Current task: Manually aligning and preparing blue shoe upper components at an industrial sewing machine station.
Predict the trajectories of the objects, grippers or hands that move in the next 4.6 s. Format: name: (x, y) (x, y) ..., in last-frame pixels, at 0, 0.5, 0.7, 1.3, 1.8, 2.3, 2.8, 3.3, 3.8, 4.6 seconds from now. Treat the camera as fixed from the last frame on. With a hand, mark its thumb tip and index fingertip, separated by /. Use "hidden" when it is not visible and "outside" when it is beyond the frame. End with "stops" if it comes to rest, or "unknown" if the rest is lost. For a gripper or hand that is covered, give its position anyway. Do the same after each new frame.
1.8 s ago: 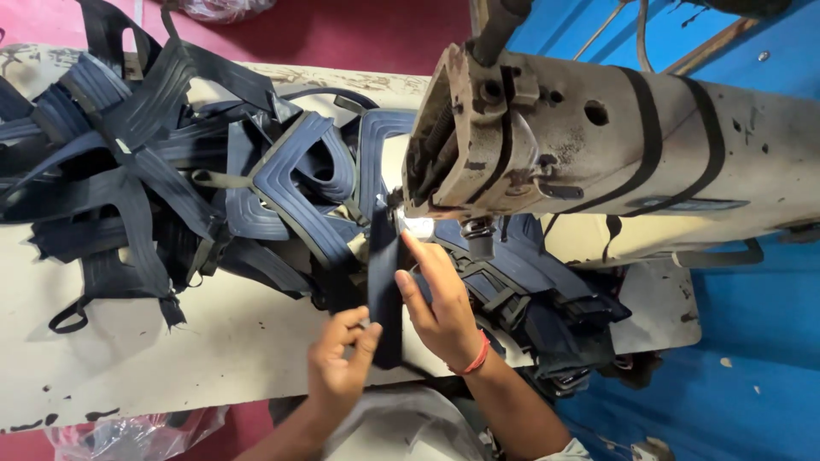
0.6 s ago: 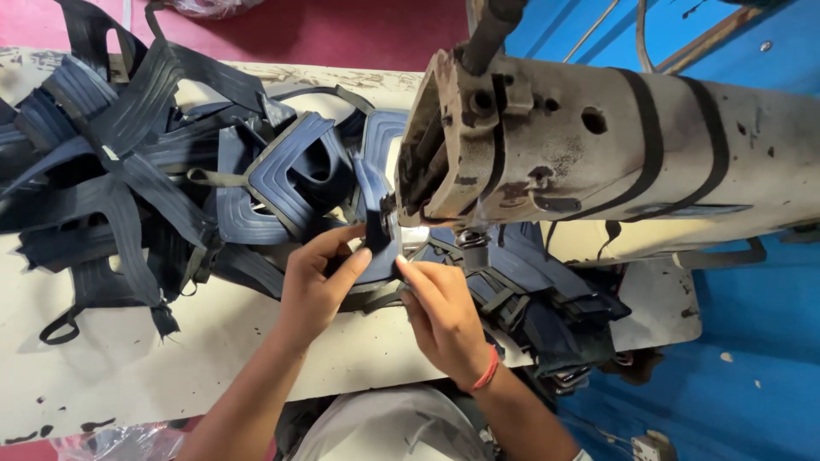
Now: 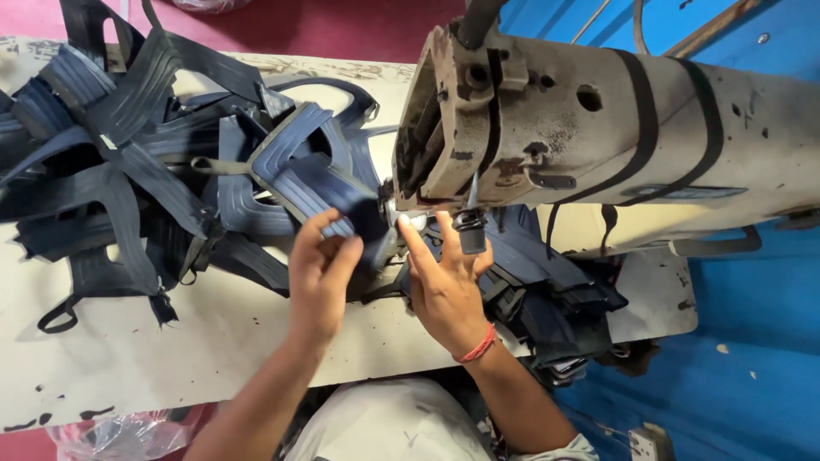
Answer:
blue V-shaped shoe upper strap: (343, 211) (350, 241) (349, 236) (376, 236) (373, 230) (361, 190) (345, 151) (405, 255) (396, 283) (403, 271)
left hand: (356, 242)/(349, 217) (328, 276)/(335, 268) (333, 274)/(343, 269) (380, 311)/(373, 288) (375, 283)/(372, 262) (372, 227)/(373, 212) (373, 193)/(382, 186) (392, 181)/(379, 143) (383, 272)/(375, 241) (392, 302)/(388, 277)
right hand: (415, 261)/(403, 225) (416, 278)/(408, 257) (415, 280)/(410, 259) (400, 271)/(397, 231) (400, 275)/(398, 233) (413, 268)/(399, 234) (418, 196)/(414, 172) (407, 282)/(424, 229) (399, 303)/(412, 239) (445, 296)/(443, 273)

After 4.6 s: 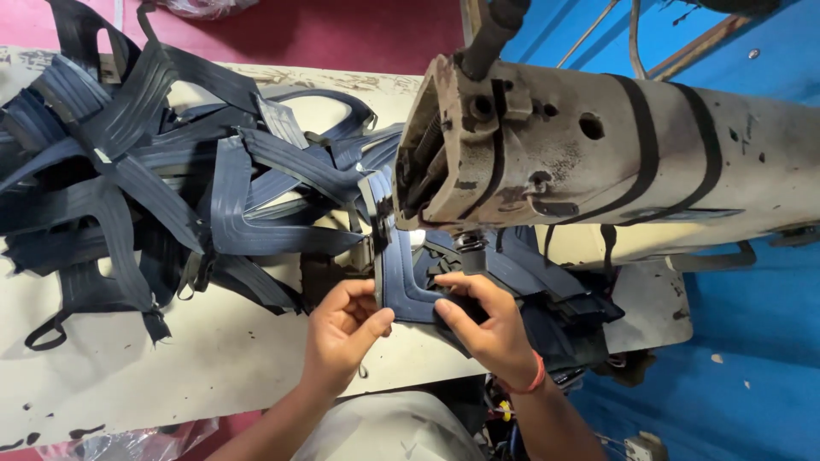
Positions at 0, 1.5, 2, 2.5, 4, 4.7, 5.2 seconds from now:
blue V-shaped shoe upper strap: (400, 282) (393, 271) (386, 235) (377, 187) (358, 165) hidden hidden
blue V-shaped shoe upper strap: hidden hidden hidden hidden (380, 348) (389, 298) (382, 243)
left hand: (388, 313)/(384, 288) (373, 309)/(372, 292) (370, 251)/(369, 237) (366, 208)/(362, 196) (376, 265)/(369, 242) (374, 317)/(372, 295) (372, 287)/(365, 265)
right hand: (441, 307)/(440, 283) (401, 323)/(413, 276) (403, 305)/(412, 261) (404, 282)/(412, 239) (416, 414)/(411, 388) (435, 332)/(431, 305) (430, 269)/(427, 248)

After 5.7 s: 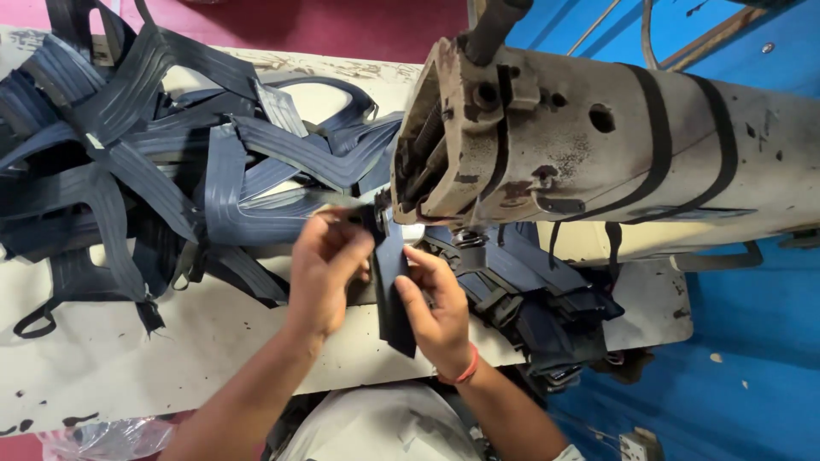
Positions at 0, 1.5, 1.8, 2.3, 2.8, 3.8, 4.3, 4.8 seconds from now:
blue V-shaped shoe upper strap: (389, 250) (314, 245) (335, 284) (338, 278) (363, 297) (373, 279) (366, 242) (354, 244)
left hand: (365, 240)/(357, 215) (328, 259)/(329, 232) (353, 288)/(337, 272) (399, 399)/(396, 381) (358, 348)/(342, 327) (360, 318)/(358, 276) (354, 258)/(358, 221) (357, 267)/(351, 248)
right hand: (403, 283)/(407, 253) (404, 315)/(409, 282) (398, 315)/(401, 287) (418, 312)/(418, 289) (393, 292)/(397, 246) (392, 293)/(388, 245) (401, 292)/(393, 264) (407, 281)/(397, 244)

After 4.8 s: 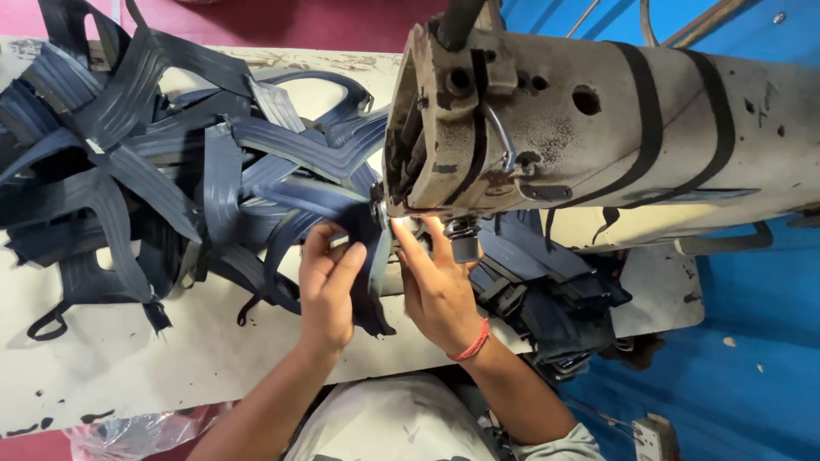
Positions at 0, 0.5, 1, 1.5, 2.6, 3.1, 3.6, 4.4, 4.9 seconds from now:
blue V-shaped shoe upper strap: (356, 228) (366, 240) (364, 228) (361, 206) (402, 238) (387, 266) (395, 270) (394, 245) (388, 209)
left hand: (359, 250)/(353, 231) (376, 286)/(369, 261) (373, 297)/(368, 301) (367, 242)/(369, 227) (368, 163)/(361, 121) (382, 254)/(378, 236) (386, 279)/(376, 245) (384, 285)/(379, 269) (375, 234)/(373, 221)
right hand: (410, 262)/(398, 224) (397, 264)/(392, 229) (396, 271)/(391, 230) (403, 267)/(393, 232) (413, 243)/(425, 204) (398, 281)/(416, 223) (418, 318)/(425, 267) (437, 259)/(438, 234) (429, 228)/(429, 219)

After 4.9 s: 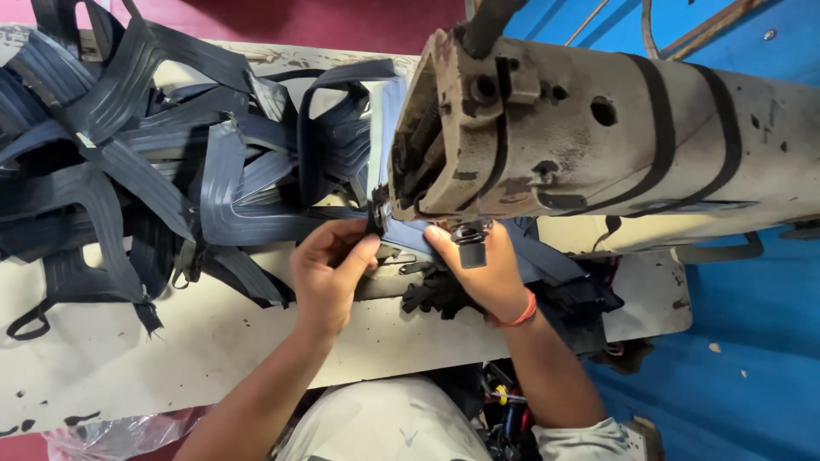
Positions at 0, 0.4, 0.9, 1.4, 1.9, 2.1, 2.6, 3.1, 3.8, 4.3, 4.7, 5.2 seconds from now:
blue V-shaped shoe upper strap: (388, 218) (400, 264) (391, 229) (381, 190) (348, 152) stops
blue V-shaped shoe upper strap: hidden hidden hidden hidden (439, 243) (393, 301) (376, 338) (383, 333) (389, 262) (383, 217) (381, 254) (379, 232)
left hand: (372, 241)/(370, 228) (374, 272)/(372, 251) (366, 241)/(365, 228) (360, 185)/(358, 178) (410, 311)/(406, 307) (399, 298)/(383, 286) (376, 274)/(372, 240) (375, 255)/(366, 222) (374, 297)/(366, 266) (367, 245)/(362, 220) (373, 291)/(371, 280) (364, 243)/(367, 232)
right hand: (427, 237)/(427, 227) (405, 273)/(411, 238) (396, 310)/(412, 255) (409, 252)/(411, 220) (446, 260)/(460, 235) (417, 353)/(418, 330) (416, 405)/(415, 386) (428, 385)/(423, 363) (435, 289)/(432, 269) (431, 247)/(428, 231) (393, 287)/(402, 245) (392, 300)/(403, 257)

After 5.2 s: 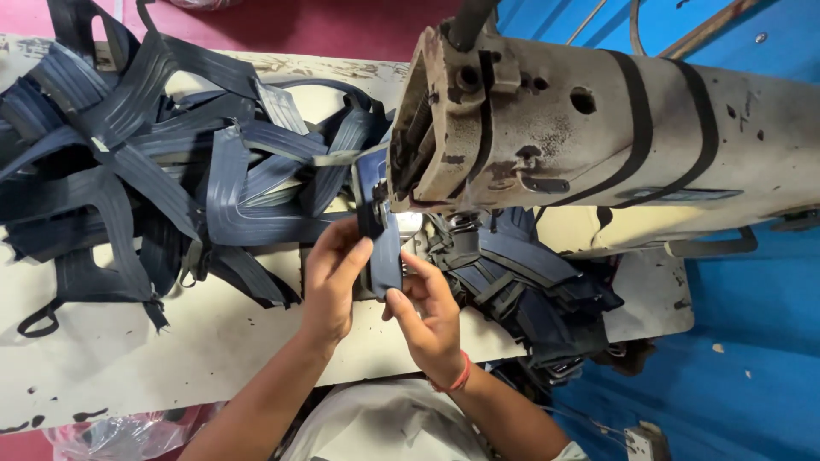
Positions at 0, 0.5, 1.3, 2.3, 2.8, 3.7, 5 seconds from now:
blue V-shaped shoe upper strap: (379, 230) (375, 175) (333, 255) (364, 276) (379, 287) (369, 239) (360, 244)
left hand: (365, 241)/(367, 230) (367, 173)/(366, 191) (340, 263)/(335, 257) (346, 336)/(331, 339) (381, 349)/(372, 310) (354, 251)/(358, 213) (373, 329)/(365, 299)
right hand: (392, 297)/(402, 255) (397, 269)/(401, 231) (387, 319)/(380, 307) (403, 285)/(403, 254) (393, 274)/(390, 234) (405, 280)/(397, 254) (393, 271)/(391, 235)

